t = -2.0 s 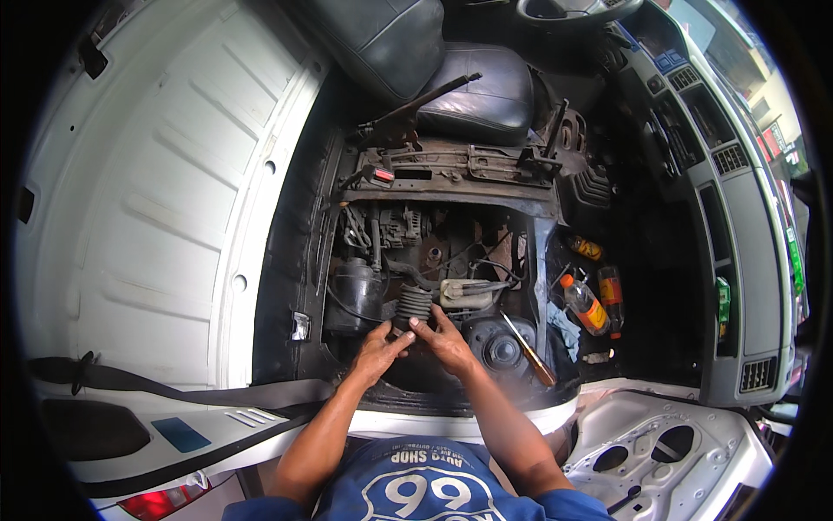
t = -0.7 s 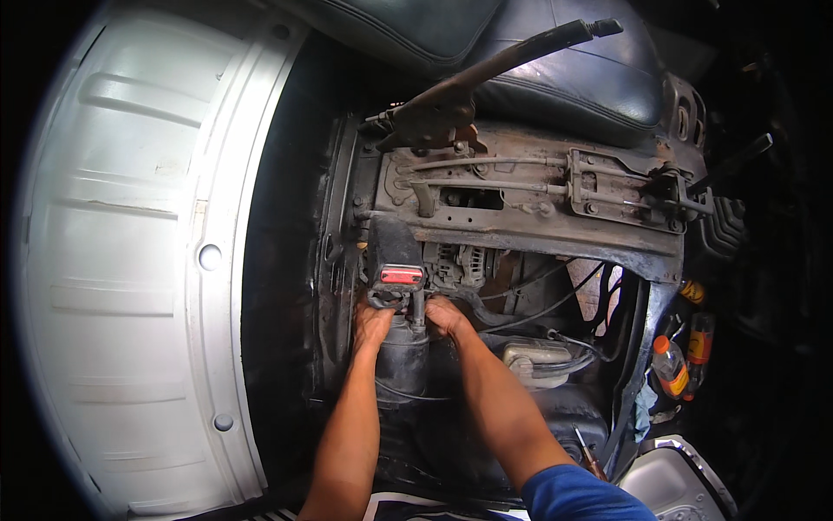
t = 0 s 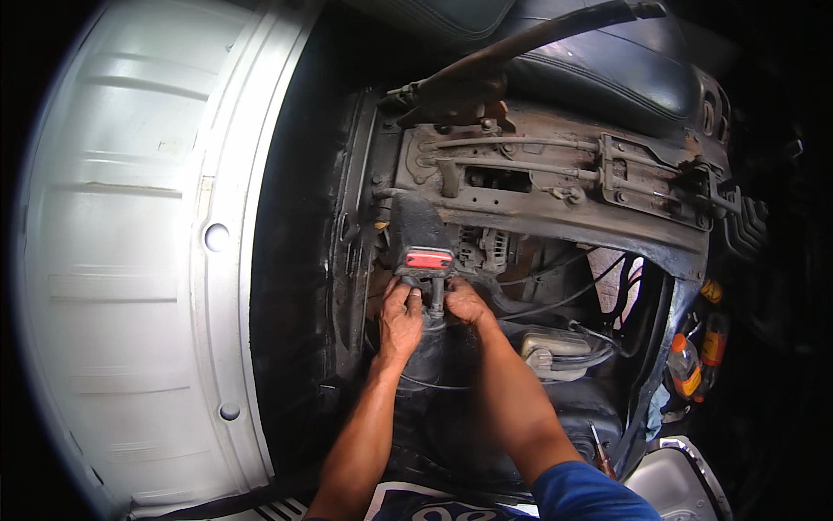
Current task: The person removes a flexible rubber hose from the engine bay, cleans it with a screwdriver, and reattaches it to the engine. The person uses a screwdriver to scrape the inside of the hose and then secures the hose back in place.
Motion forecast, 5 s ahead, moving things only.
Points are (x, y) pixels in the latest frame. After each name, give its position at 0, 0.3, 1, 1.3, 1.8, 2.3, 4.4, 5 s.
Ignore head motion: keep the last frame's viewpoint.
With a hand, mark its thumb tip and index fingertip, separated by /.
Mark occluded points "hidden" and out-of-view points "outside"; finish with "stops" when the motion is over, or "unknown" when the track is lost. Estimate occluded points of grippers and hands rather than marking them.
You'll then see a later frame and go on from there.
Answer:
black ribbed rubber hose: (424, 287) (417, 289) (423, 285) (416, 287) (408, 289) (400, 292) (386, 291) (394, 290)
left hand: (412, 293)/(414, 291) (400, 292)/(395, 282) (403, 275)/(395, 266) (407, 280)/(387, 267) (392, 277)/(378, 277) (382, 280)/(368, 283) (366, 268)/(356, 274) (378, 269)/(373, 278)
right hand: (429, 296)/(433, 288) (429, 298)/(441, 294) (421, 294)/(422, 284) (420, 295)/(417, 280) (409, 293)/(411, 285) (400, 295)/(400, 283) (402, 296)/(406, 307) (411, 286)/(409, 295)

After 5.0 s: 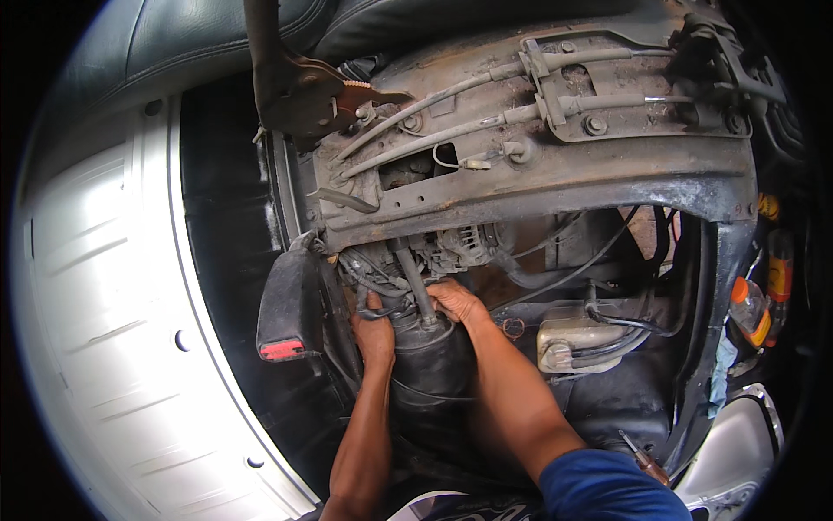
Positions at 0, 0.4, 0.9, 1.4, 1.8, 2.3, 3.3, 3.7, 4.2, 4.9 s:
black ribbed rubber hose: (400, 300) (400, 296) (401, 294) (395, 284) (398, 293) (394, 286) (397, 295) (406, 293) (411, 290) (413, 258)
left hand: (370, 289)/(375, 295) (374, 288)/(376, 291) (374, 285)/(374, 283) (372, 271)/(375, 271) (396, 311)/(381, 304) (381, 273)/(366, 271) (392, 307)/(376, 300) (397, 274)/(377, 270) (401, 275)/(385, 273) (424, 261)/(395, 257)
right hand: (418, 288)/(421, 298) (418, 293)/(421, 302) (423, 308)/(420, 306) (424, 305)/(418, 301) (417, 299)/(415, 300) (416, 293)/(412, 293) (424, 298)/(421, 294) stops

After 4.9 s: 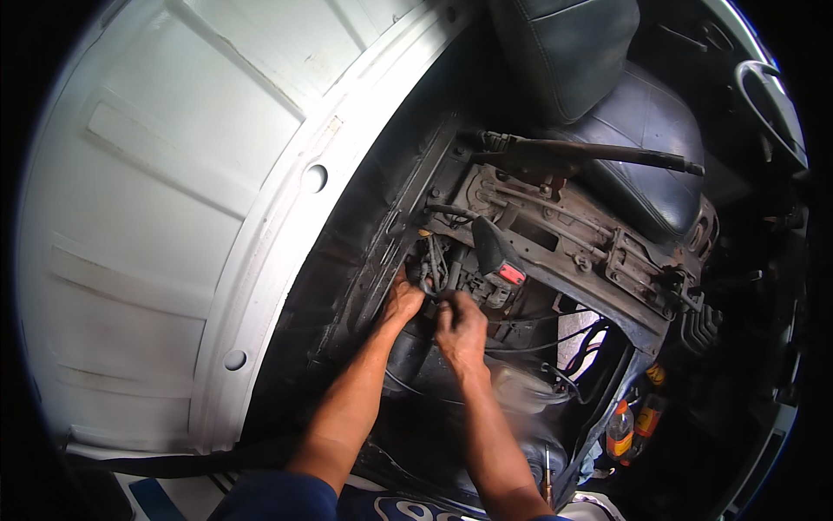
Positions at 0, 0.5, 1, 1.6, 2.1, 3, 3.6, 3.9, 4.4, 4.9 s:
black ribbed rubber hose: (419, 272) (417, 273) (408, 266) (408, 285) (411, 284) (406, 288) (420, 275) (417, 277) (430, 291) (418, 276)
metal ring hose clamp: hidden hidden (639, 409) (639, 409) (639, 409) (639, 409) (617, 418) (607, 421) (598, 441) (502, 417)
left hand: (431, 280)/(401, 261) (424, 283)/(401, 261) (408, 260)/(385, 245) (405, 289)/(392, 261) (404, 289)/(392, 261) (403, 292)/(389, 263) (427, 288)/(401, 254) (420, 287)/(396, 258) (520, 392)/(528, 372) (424, 283)/(400, 262)
right hand: (449, 305)/(449, 294) (489, 335)/(486, 313) (663, 490)/(677, 480) unknown

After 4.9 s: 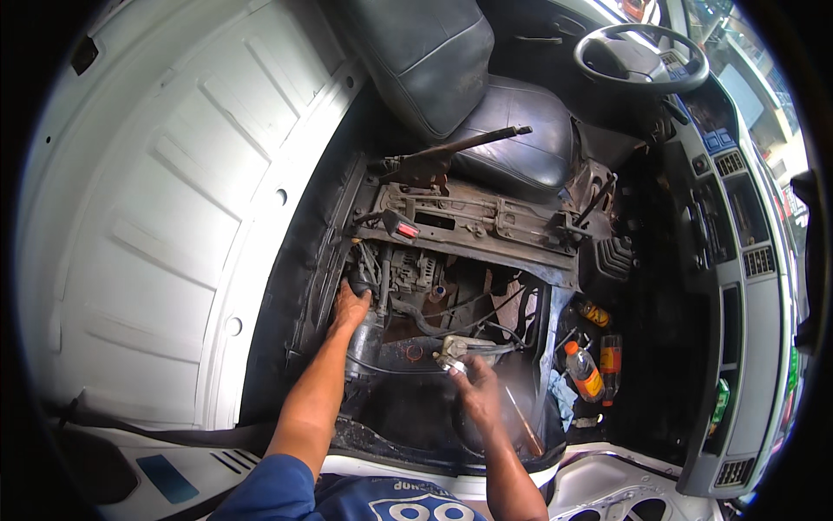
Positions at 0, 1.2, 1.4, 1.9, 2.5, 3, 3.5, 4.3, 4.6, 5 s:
black ribbed rubber hose: (359, 280) (363, 287) (362, 284) (356, 303) (357, 302) (364, 298) (362, 298) stops
metal ring hose clamp: (454, 367) (409, 308) (400, 318) (382, 313) (376, 315) (381, 316) (389, 317) (380, 318) (381, 314) (381, 310)
left hand: (367, 291)/(345, 280) (359, 286)/(350, 283) (355, 290)/(350, 288) (339, 284)/(325, 288) (343, 283)/(329, 286) (353, 284)/(339, 289) (347, 281)/(334, 287) stops
right hand: (450, 371)/(456, 365) (410, 299)/(404, 306) (403, 309)/(393, 307) (375, 314)/(367, 309) (358, 316)/(350, 314) (375, 311)/(371, 310) (401, 312)/(394, 307) (378, 313)/(380, 312) (380, 310)/(382, 314) (377, 307)/(372, 310)

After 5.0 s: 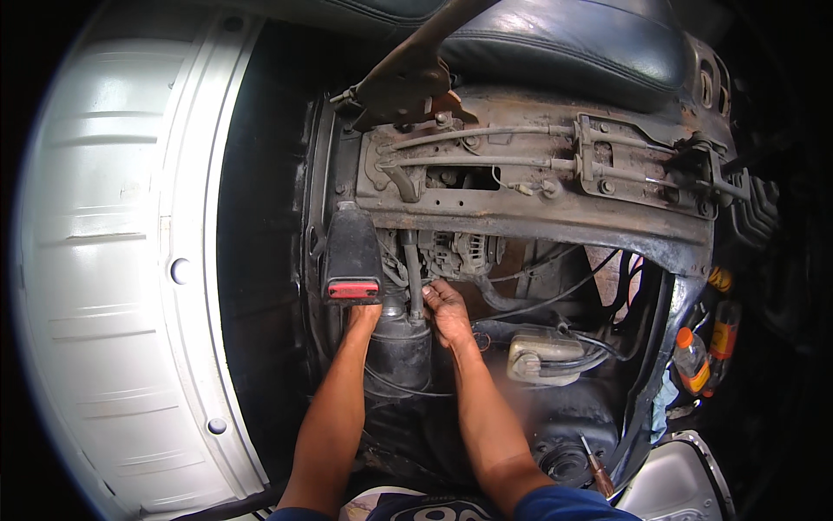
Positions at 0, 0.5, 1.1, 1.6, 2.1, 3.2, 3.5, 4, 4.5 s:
black ribbed rubber hose: (393, 296) (394, 297) (399, 288) (402, 282) stops
left hand: (375, 265)/(366, 268) (379, 263)/(368, 265) (384, 269)/(384, 260) (398, 271)/(404, 271) (405, 277)/(403, 267) (402, 273)/(397, 271) (407, 278)/(401, 271) (400, 277)/(397, 269) (404, 282)/(400, 272)
right hand: (425, 286)/(420, 291) (416, 292)/(413, 299) (424, 284)/(417, 285) (427, 294)/(423, 285) (417, 293)/(410, 288) (435, 285)/(433, 278) (435, 283)/(431, 276) (430, 283)/(426, 276) (423, 282)/(417, 276)

